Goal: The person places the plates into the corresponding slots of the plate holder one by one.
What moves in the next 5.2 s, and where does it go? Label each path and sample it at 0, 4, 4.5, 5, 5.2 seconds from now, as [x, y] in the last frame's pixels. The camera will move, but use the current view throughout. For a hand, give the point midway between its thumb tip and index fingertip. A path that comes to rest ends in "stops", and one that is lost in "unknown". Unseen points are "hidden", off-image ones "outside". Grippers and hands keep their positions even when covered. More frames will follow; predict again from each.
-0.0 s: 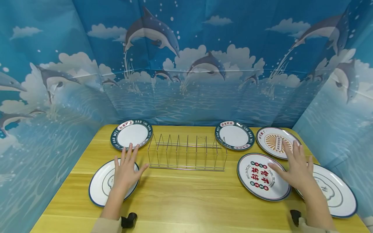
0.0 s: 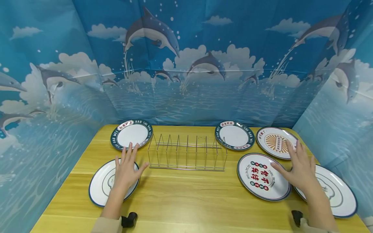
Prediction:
white plate with blue rim and black emblem: [324, 190] [319, 161] [273, 137] [234, 127] [221, 125]
left hand: [149, 153] [157, 145] stops
right hand: [286, 152] [354, 162] [304, 135] [260, 121] [245, 118]

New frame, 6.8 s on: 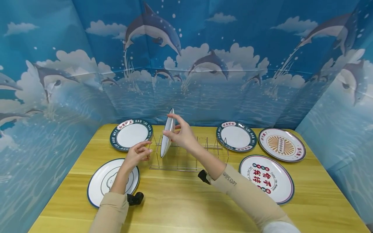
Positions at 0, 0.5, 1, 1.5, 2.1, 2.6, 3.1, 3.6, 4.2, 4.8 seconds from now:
white plate with blue rim and black emblem: [167, 133] [165, 140] [164, 144] stops
right hand: [171, 123] [166, 135] [164, 139] [182, 131] [244, 126] [293, 144] [312, 162] [307, 168] [298, 173] [287, 179]

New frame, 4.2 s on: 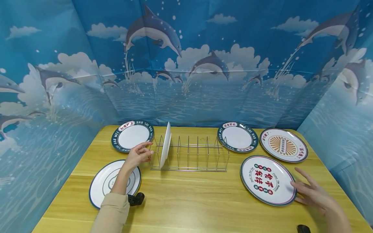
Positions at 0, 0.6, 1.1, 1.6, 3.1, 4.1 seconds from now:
white plate with red Chinese characters: [269, 181] [269, 180] [269, 178] [275, 162] [197, 132] [178, 134]
right hand: [300, 173] [289, 180] [296, 176] [305, 161] [216, 123] [184, 128]

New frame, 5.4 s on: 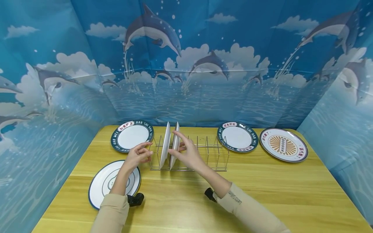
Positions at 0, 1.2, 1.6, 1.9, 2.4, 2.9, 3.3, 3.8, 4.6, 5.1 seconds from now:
white plate with orange sunburst: [283, 145] [283, 145] [283, 145] [283, 145] [283, 145] [284, 145] [283, 145] [284, 147] [290, 144] [287, 129]
right hand: [177, 140] [293, 127] [314, 139] [320, 145] [316, 150] [308, 151] [301, 155] [302, 156] [312, 148] [311, 134]

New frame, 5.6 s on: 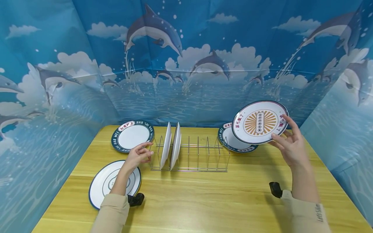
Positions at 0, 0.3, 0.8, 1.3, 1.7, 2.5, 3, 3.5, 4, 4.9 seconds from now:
white plate with orange sunburst: [260, 122] [243, 122] [215, 127] [199, 132] [193, 134] [187, 139] [186, 144] stops
right hand: [284, 125] [265, 123] [235, 126] [213, 130] [203, 133] [193, 138] [189, 143] [188, 146] [192, 144] [265, 124]

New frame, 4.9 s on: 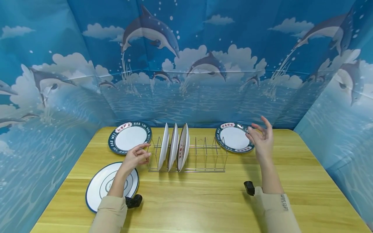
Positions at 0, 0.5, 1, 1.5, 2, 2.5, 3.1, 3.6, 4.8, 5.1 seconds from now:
plate with dark teal lettered rim: [235, 137] [235, 137] [235, 137] [235, 137] [236, 138] [236, 138] [237, 138] [243, 133] [223, 120] [213, 125]
right hand: [262, 123] [273, 132] [269, 135] [263, 138] [255, 141] [255, 144] [255, 141] [261, 134] [241, 122] [230, 126]

